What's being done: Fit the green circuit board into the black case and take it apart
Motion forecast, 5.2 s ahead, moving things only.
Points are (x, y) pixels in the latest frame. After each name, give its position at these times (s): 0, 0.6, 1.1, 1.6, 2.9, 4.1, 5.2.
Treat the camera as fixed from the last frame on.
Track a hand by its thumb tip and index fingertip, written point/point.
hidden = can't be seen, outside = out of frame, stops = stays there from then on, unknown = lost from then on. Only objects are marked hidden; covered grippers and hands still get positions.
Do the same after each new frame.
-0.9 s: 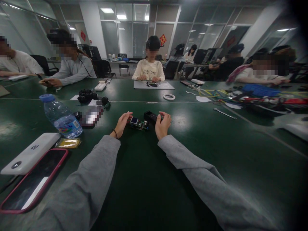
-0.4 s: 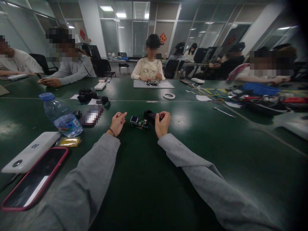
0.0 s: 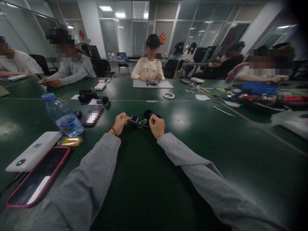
right hand: (151, 120)/(152, 123) (150, 122)/(150, 124) (150, 120)/(150, 124) (153, 116)/(154, 114) stops

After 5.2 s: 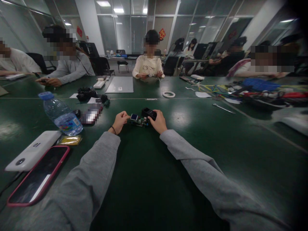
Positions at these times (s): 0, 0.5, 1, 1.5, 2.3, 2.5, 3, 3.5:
black plastic case: (149, 114) (149, 114) (152, 109) (144, 113) (140, 116) (146, 111) (152, 113) (153, 114)
right hand: (149, 117)/(153, 111) (149, 117)/(153, 111) (154, 111)/(158, 106) (146, 116)/(148, 109) (141, 120)/(142, 112) (148, 114)/(150, 109) (152, 114)/(154, 110) (138, 126)/(138, 116)

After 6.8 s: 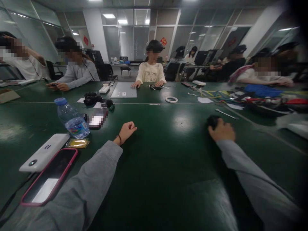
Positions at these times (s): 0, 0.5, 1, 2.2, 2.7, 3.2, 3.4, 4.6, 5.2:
black plastic case: (214, 123) (134, 128) (143, 122) (144, 125) (144, 127) (144, 126) (143, 125) stops
left hand: (137, 128)/(131, 130) (128, 119)/(130, 117) (137, 123)/(138, 126) (136, 124)/(137, 124) (139, 125)/(139, 123) (139, 125)/(140, 123) (139, 125)/(138, 122) (140, 119)/(137, 119) (139, 117)/(135, 114)
right hand: (200, 124)/(209, 118) (133, 134)/(133, 122) (148, 123)/(148, 118) (153, 117)/(155, 117) (146, 122)/(148, 116) (145, 122)/(150, 118) (143, 123)/(148, 118) (143, 123)/(145, 116) (143, 125)/(144, 118)

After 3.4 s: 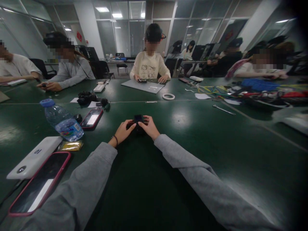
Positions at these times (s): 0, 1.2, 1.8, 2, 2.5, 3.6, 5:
left hand: (135, 125)/(134, 121) (136, 118)/(133, 118) (134, 117)/(130, 113) (134, 117)/(130, 113) (137, 124)/(133, 115) stops

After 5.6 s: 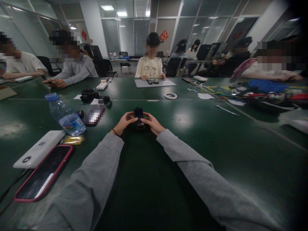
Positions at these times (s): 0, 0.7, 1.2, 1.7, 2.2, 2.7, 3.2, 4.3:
left hand: (136, 119)/(135, 113) (137, 119)/(133, 112) (137, 118)/(134, 112) (130, 112)/(131, 110) (134, 115)/(133, 112) (135, 117)/(134, 113) (135, 115)/(134, 114) (137, 116)/(136, 116)
right hand: (142, 120)/(142, 113) (140, 120)/(141, 114) (140, 120)/(140, 114) (145, 122)/(142, 111) (145, 119)/(147, 110) (142, 125)/(144, 116) (143, 122)/(145, 113) (143, 124)/(149, 116)

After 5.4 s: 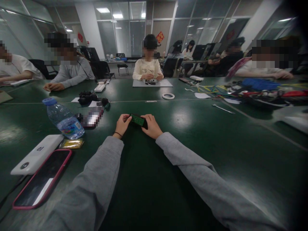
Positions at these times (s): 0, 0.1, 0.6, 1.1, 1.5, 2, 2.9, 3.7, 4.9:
black plastic case: (139, 121) (139, 121) (137, 119) (141, 117) (151, 114) stops
left hand: (131, 117)/(129, 116) (131, 117)/(128, 116) (130, 120)/(129, 119) (128, 120)/(128, 119) (129, 120)/(128, 119) (129, 120)/(129, 119) (133, 119)/(130, 118) (134, 122)/(129, 118) (135, 126)/(132, 115)
right hand: (143, 127)/(141, 117) (141, 129)/(140, 117) (141, 125)/(137, 118) (143, 121)/(139, 116) (149, 118)/(149, 112) (149, 118)/(149, 112) (139, 127)/(140, 120) (144, 126)/(140, 120) (138, 127)/(140, 119)

